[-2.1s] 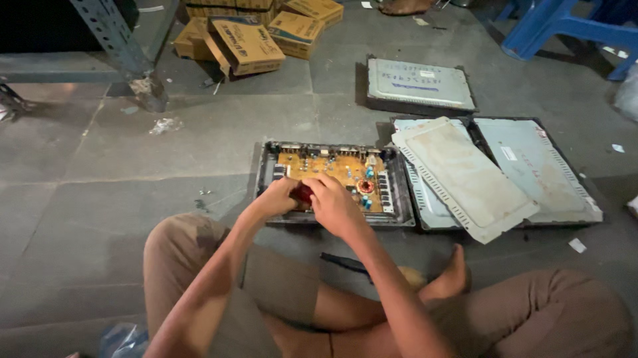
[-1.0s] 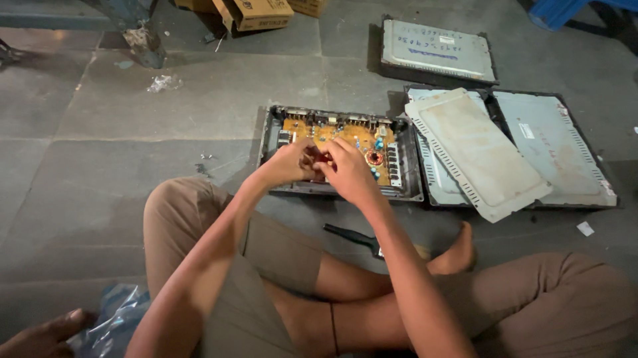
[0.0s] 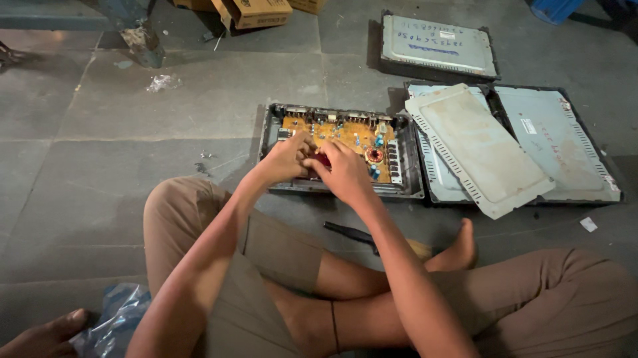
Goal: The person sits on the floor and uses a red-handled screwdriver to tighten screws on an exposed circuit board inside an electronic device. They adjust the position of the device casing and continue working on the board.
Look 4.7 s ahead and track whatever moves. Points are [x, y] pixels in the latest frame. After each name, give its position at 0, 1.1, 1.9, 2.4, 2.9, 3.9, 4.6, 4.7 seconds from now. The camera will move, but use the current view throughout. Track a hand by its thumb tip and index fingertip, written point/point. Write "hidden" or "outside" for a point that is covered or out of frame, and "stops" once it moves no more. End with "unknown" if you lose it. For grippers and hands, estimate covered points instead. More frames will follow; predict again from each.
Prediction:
left hand: [313, 171]/[309, 146] [310, 173]/[310, 159] [312, 172]/[312, 146] [310, 172]/[306, 158] [310, 169]/[307, 157] [309, 174]/[312, 164] stops
right hand: [311, 162]/[324, 153] [309, 165]/[327, 156] [312, 166]/[311, 153] [315, 166]/[307, 150] [321, 162]/[311, 151] [311, 169]/[326, 160] [496, 139]/[506, 132] [508, 177]/[519, 188]

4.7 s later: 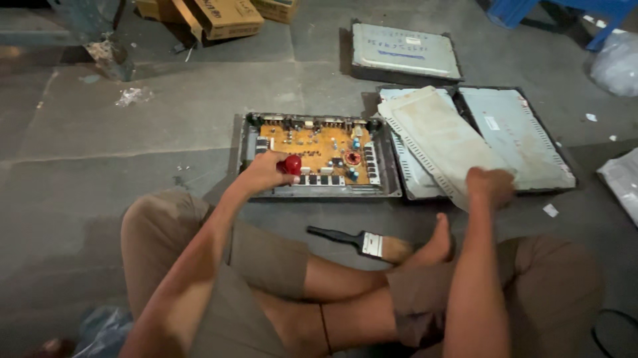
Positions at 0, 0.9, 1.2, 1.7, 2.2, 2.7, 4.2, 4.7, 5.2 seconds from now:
beige metal cover plate: [444, 146] [479, 143] outside outside outside stops
grey amplifier with black handwriting: [417, 174] [417, 174] [417, 174] [417, 174] [417, 174] [455, 134] outside [580, 101] [575, 102]
right hand: [475, 170]/[485, 180] [509, 170]/[512, 168] [610, 177]/[605, 179] [610, 204]/[595, 212] [459, 167]/[454, 179] [455, 188]/[455, 192] [569, 169]/[567, 171] [545, 159]/[539, 166] [590, 162]/[592, 161]

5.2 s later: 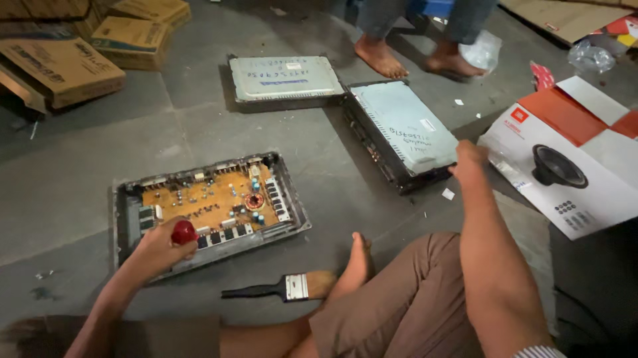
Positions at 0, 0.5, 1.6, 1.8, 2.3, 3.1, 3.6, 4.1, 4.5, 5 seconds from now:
red-handled screwdriver: [182, 233] [184, 234] [186, 236] [185, 236] [185, 239] [180, 237] [177, 240] [178, 236] [177, 242] [161, 247]
grey amplifier with black handwriting: [404, 127] [405, 129] [403, 134] [403, 134] [406, 163] [402, 161] [408, 173] [381, 196] [237, 279] [237, 279]
grey amplifier with faint red markings: [379, 161] [379, 161] [371, 159] [371, 160] [370, 186] [458, 215] [427, 217] [386, 219] [342, 221] [342, 221]
left hand: [195, 247]/[188, 226] [195, 248]/[186, 226] [195, 248]/[187, 226] [195, 247]/[187, 235] [193, 250]/[187, 236] [190, 248]/[185, 231] [185, 252]/[179, 234] [184, 253]/[181, 230] [179, 257]/[178, 245] [175, 260]/[174, 231]
right hand: [458, 150]/[460, 148] [389, 190]/[390, 188] [394, 192]/[393, 193] [391, 192]/[390, 192] [396, 226]/[398, 220] [340, 147]/[333, 129] [340, 162]/[334, 141] [318, 174]/[316, 162] [187, 247]/[164, 231] [178, 252]/[151, 245]

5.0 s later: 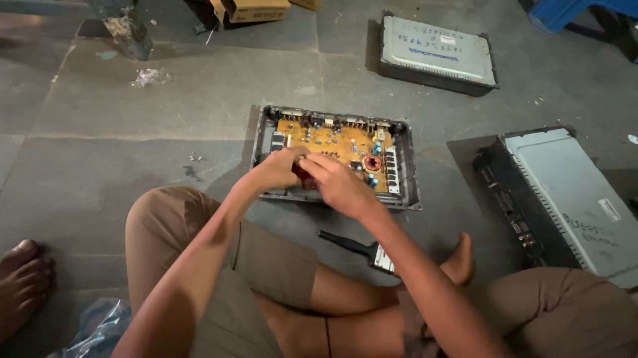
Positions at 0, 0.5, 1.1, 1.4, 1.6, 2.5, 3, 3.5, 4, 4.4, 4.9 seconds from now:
red-handled screwdriver: [301, 168] [303, 169] [302, 174] [300, 172] [302, 173] [304, 171] [311, 171] [310, 169] [308, 163] [303, 130] [293, 123]
left hand: [303, 184]/[309, 159] [308, 182]/[304, 157] [307, 182]/[307, 158] [303, 180]/[304, 158] [301, 179]/[303, 157] [181, 151]/[177, 148] [184, 155]/[181, 152] [182, 154]/[178, 150] [205, 152]/[201, 159] [246, 126]/[252, 125] [258, 124]/[262, 120]
right hand: [319, 178]/[303, 163] [317, 177]/[309, 165] [314, 180]/[303, 167] [315, 182]/[306, 165] [313, 186]/[307, 165] [300, 177]/[301, 168] [305, 174]/[308, 163] [305, 174]/[309, 163] [305, 165]/[306, 154] [304, 129]/[302, 116] [294, 124]/[295, 114]

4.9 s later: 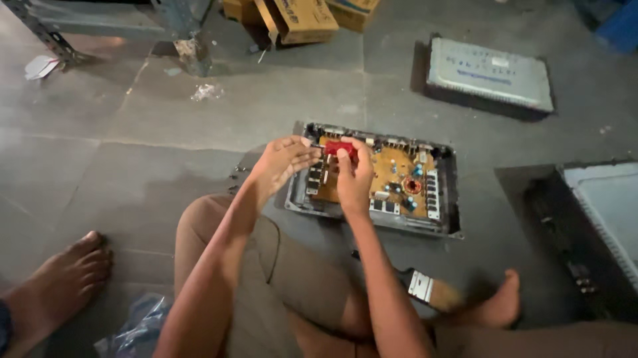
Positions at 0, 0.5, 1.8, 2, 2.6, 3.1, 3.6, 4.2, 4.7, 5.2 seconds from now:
red-handled screwdriver: [338, 148] [342, 150] [344, 149] [344, 149] [346, 152] [332, 157] [327, 158] [325, 156] [320, 159] [317, 158]
small metal screw: [310, 145] [314, 148] [320, 149] [319, 150] [326, 161] hidden hidden hidden hidden hidden
left hand: [304, 146]/[308, 143] [308, 145]/[315, 147] [311, 147]/[314, 150] [312, 148]/[316, 149] [321, 165]/[324, 160] [315, 171]/[318, 166] [308, 166]/[314, 163] [305, 166]/[312, 163] [306, 169]/[310, 165] [306, 157]/[311, 148]
right hand: [339, 150]/[340, 139] [346, 154]/[347, 142] [346, 154]/[344, 143] [345, 150]/[344, 139] [345, 149]/[350, 137] [328, 154]/[330, 140] [325, 156]/[325, 141] [326, 156]/[325, 141] [324, 157]/[317, 146] [325, 160]/[317, 143]

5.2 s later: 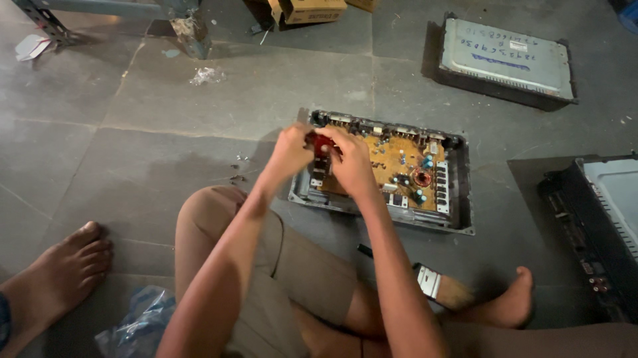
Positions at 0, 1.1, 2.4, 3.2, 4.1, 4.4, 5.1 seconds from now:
left hand: [308, 143]/[313, 133] [319, 146]/[317, 134] [316, 148]/[314, 120] stops
right hand: [329, 147]/[320, 129] [322, 136]/[325, 123] [320, 140]/[327, 127] [322, 145]/[316, 131] [319, 144]/[317, 128] [317, 146]/[328, 131] [325, 143]/[318, 129]

